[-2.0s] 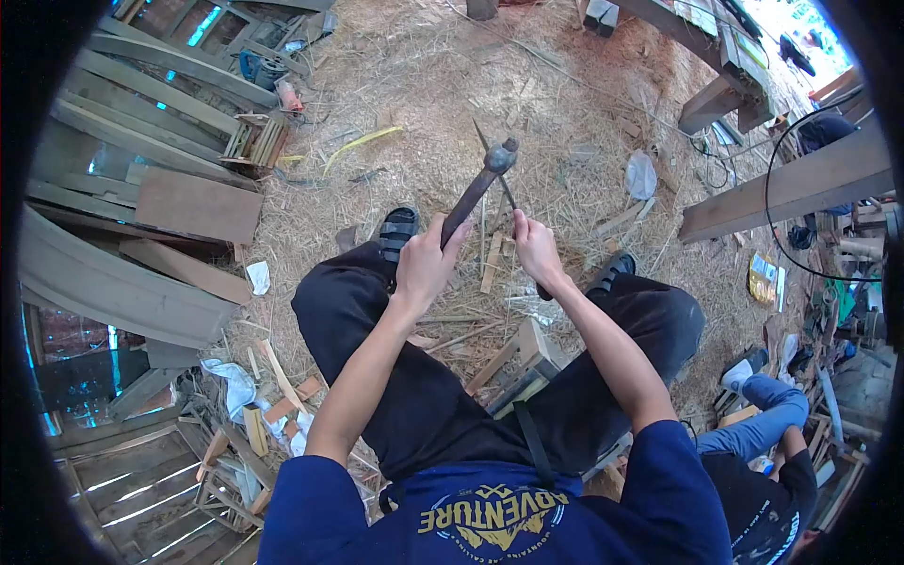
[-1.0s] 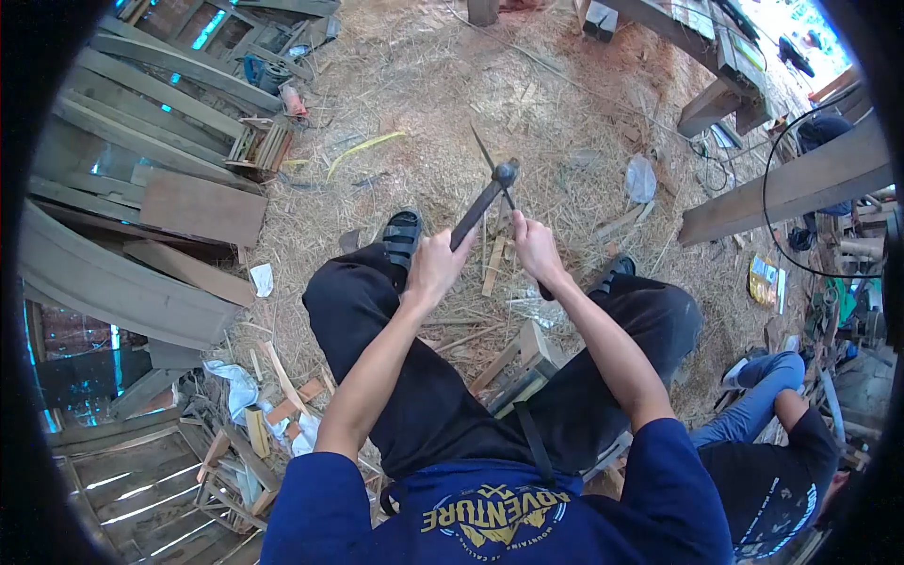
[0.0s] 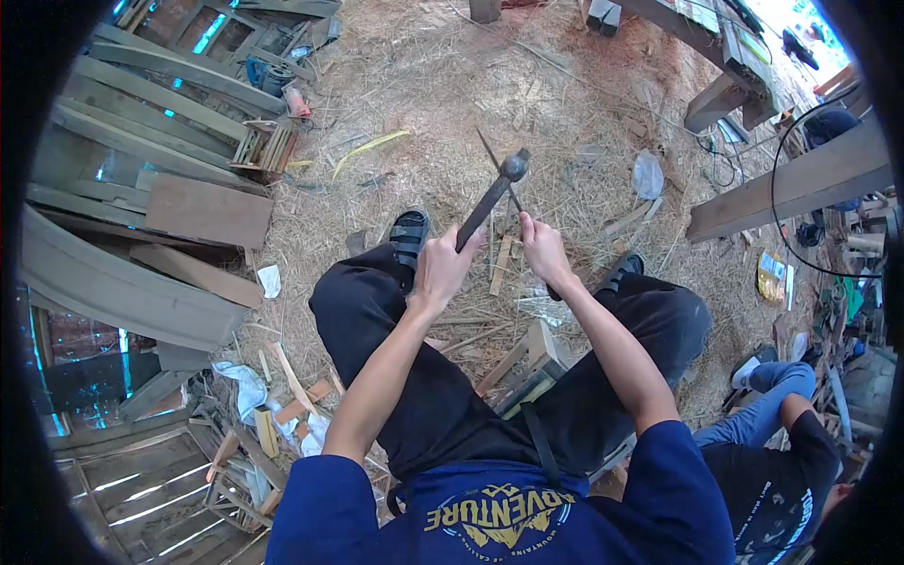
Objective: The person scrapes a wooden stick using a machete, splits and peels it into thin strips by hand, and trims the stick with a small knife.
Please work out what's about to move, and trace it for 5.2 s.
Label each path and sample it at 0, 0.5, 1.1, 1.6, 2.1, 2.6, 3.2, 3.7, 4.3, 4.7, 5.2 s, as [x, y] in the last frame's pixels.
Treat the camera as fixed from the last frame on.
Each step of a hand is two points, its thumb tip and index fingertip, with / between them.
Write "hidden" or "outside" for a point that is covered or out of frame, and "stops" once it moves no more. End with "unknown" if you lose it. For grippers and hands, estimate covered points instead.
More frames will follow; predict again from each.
hammer with dark handle: [486, 205] [482, 211] [488, 215] [486, 202] [487, 209] [482, 195] [501, 203] [493, 191] [499, 203] [514, 202] [515, 210]
machete with black handle: [516, 201] [515, 203] [516, 207] [516, 202] [519, 205] [516, 203] [523, 207] [523, 203] [526, 208] stops
left hand: [482, 232]/[461, 243] [474, 239]/[454, 249] [476, 246]/[455, 258] [479, 235]/[462, 251] [478, 238]/[456, 249] [473, 228]/[456, 239] [489, 231]/[469, 243] [486, 217]/[469, 233] [491, 226]/[476, 242] [506, 226]/[487, 244] [503, 235]/[481, 249]

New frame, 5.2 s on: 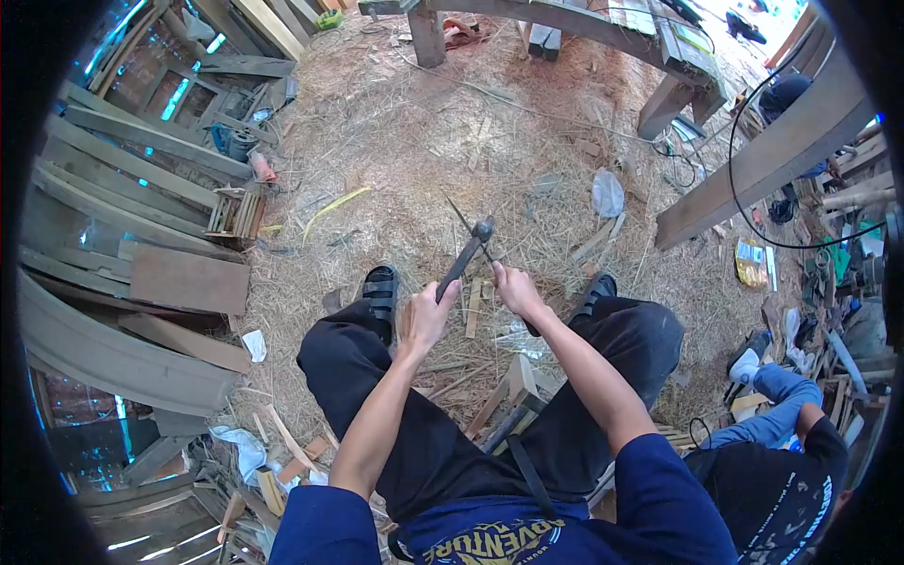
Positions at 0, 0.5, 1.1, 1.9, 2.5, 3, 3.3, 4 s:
hammer with dark handle: [462, 260] [437, 280] [446, 256] [446, 255] [505, 318] stops
machete with black handle: [487, 254] [493, 249] [488, 258] [511, 252] [579, 237] [537, 245] [521, 243] [519, 253]
thin wooden stick: hidden hidden hidden hidden [495, 246] [465, 258] [450, 267] [449, 271]
left hand: [458, 283]/[442, 299] [444, 292]/[427, 303] [448, 273]/[437, 294] [442, 269]/[439, 291] [477, 279]/[474, 272] [462, 262]/[450, 271] [455, 267]/[441, 278] [453, 264]/[442, 278]
right hand: [495, 262]/[500, 284] [501, 258]/[502, 282] [493, 263]/[495, 281] [522, 263]/[518, 287] [575, 277]/[575, 277] [536, 279]/[527, 274] [514, 279]/[528, 273] [511, 296]/[520, 288]

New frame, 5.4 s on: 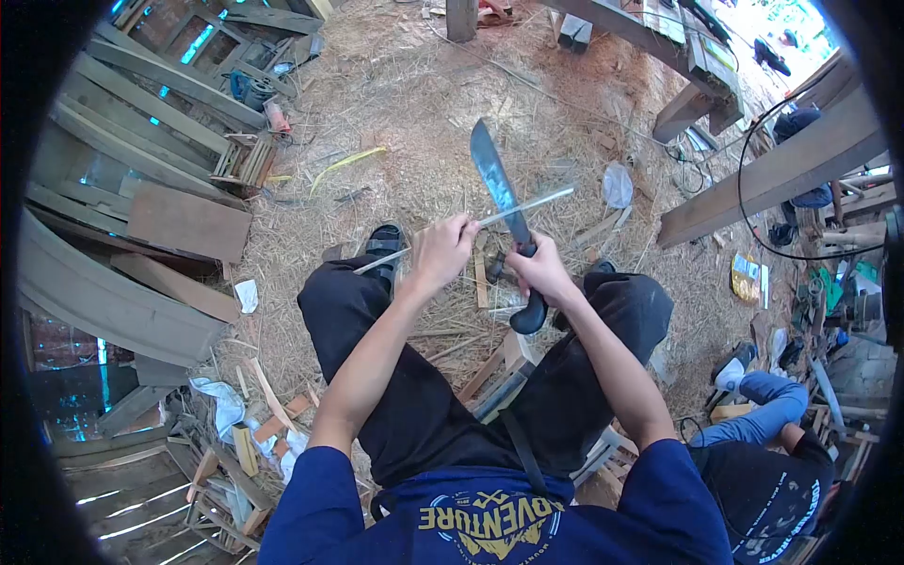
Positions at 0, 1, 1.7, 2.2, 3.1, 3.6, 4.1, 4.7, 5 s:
machete with black handle: [513, 216] [514, 216] [507, 222] [505, 203] [478, 200] [496, 225] [505, 226] [502, 212] [500, 220]
thin wooden stick: [470, 227] [485, 222] [489, 224] [512, 202] [486, 248] [495, 242] [500, 231] [528, 211] [535, 211]
left hand: [475, 223]/[466, 227] [483, 217]/[476, 227] [494, 221]/[482, 231] [502, 216]/[502, 216] [471, 206]/[493, 215] [497, 246]/[507, 250] [491, 238]/[497, 266] [492, 243]/[477, 260] [490, 262]/[480, 272]
right hand: [507, 258]/[514, 251] [504, 254]/[514, 248] [500, 260]/[510, 254] [505, 244]/[512, 243] [511, 230]/[504, 205] [534, 232]/[527, 211] [540, 229]/[532, 208] [526, 270]/[533, 251] [505, 276]/[515, 274]

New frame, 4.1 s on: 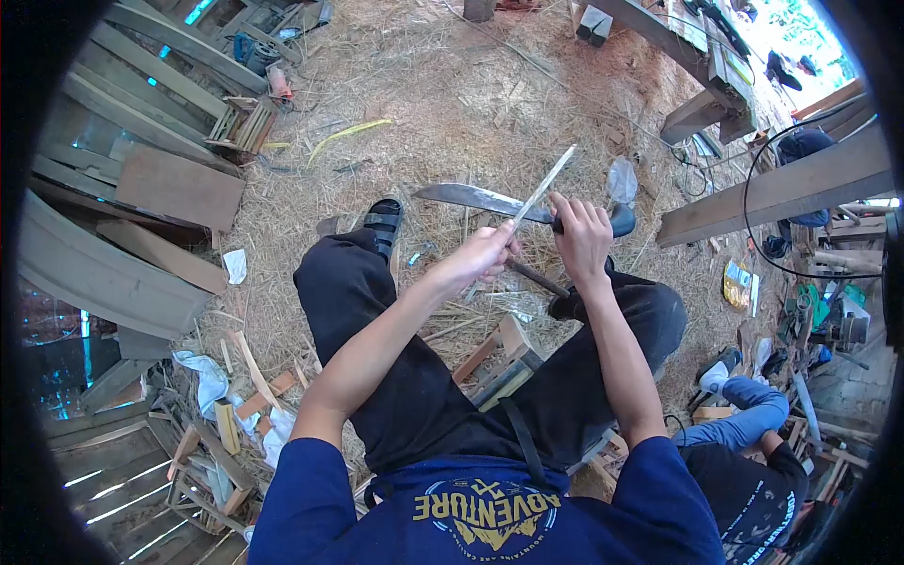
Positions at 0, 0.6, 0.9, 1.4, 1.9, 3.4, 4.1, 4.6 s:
machete with black handle: [525, 210] [521, 196] [520, 204] [518, 189] [522, 180] [514, 185] [504, 183] [542, 167]
thin wooden stick: [521, 215] [552, 197] [560, 199] [554, 178] [556, 174] [533, 165] [537, 160] [552, 165]
left hand: [511, 222]/[515, 251] [513, 227]/[494, 242] [511, 246]/[498, 256] [519, 225]/[503, 245] [503, 216]/[479, 229] [500, 206]/[499, 240] [493, 206]/[478, 224] [505, 207]/[486, 220]
right hand: [560, 217]/[555, 195] [542, 257]/[548, 239] [522, 262]/[530, 260] [528, 224]/[535, 207] [526, 215]/[532, 213] [538, 218]/[554, 211] [522, 224]/[531, 216] [553, 201]/[566, 198]

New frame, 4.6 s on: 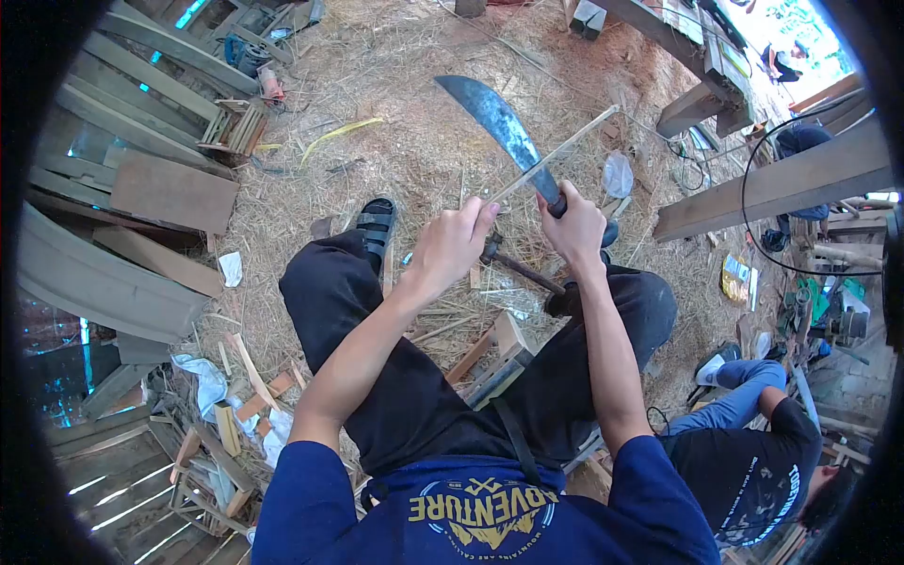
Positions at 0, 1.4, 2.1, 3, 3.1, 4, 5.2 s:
machete with black handle: [533, 165] [532, 178] [544, 171] [558, 168] [571, 160] [572, 168] [568, 168]
thin wooden stick: [541, 164] [530, 186] [523, 179] [519, 177] [518, 171] [514, 181] [499, 177]
left hand: [493, 208]/[475, 221] [471, 223]/[447, 237] [465, 216]/[441, 230] [465, 211]/[444, 230] [460, 208]/[435, 228] [458, 214]/[436, 230] [449, 205]/[425, 233]
right hand: [544, 200]/[558, 196] [516, 224]/[524, 224] [528, 209]/[536, 221] [558, 199]/[579, 207] [572, 194]/[592, 202] [554, 200]/[562, 212] [550, 195]/[564, 202]

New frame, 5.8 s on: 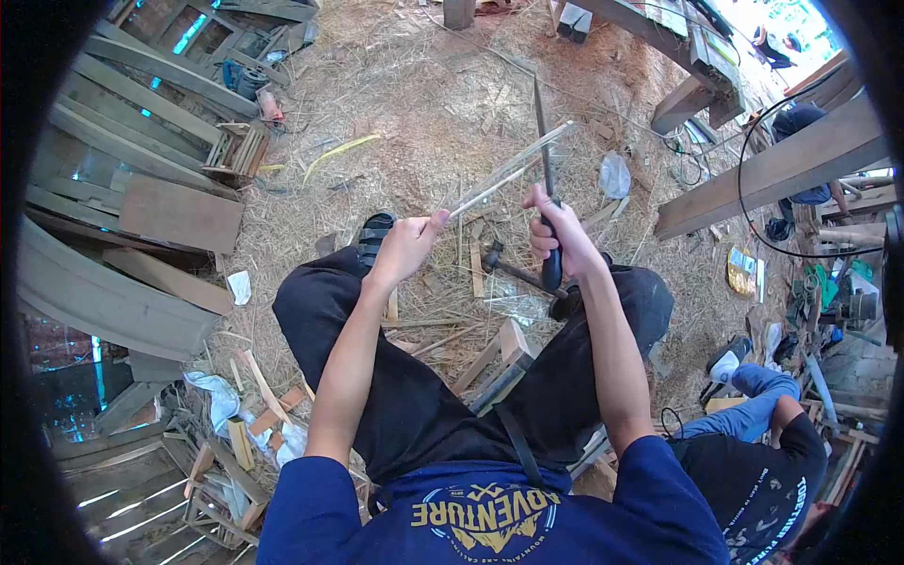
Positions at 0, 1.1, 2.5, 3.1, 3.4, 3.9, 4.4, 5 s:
machete with black handle: [548, 178] [496, 274] [496, 301] [495, 308] [492, 308] [479, 320] stops
thin wooden stick: [494, 179] [449, 186] [492, 193] [489, 197] [491, 196] [515, 192] [529, 210] [494, 241]
left hand: [445, 214]/[423, 243] [429, 210]/[437, 225] [466, 214]/[477, 225] [465, 213]/[476, 225] [465, 213]/[477, 225] [478, 222]/[488, 234] [495, 255]/[498, 268] [490, 212]/[482, 220]
right hand: [536, 186]/[525, 210] [501, 292]/[501, 263] [495, 338]/[489, 308] [494, 348]/[491, 317] [501, 329]/[501, 324] [537, 183]/[538, 171] [576, 160]/[565, 164] [492, 209]/[497, 217]

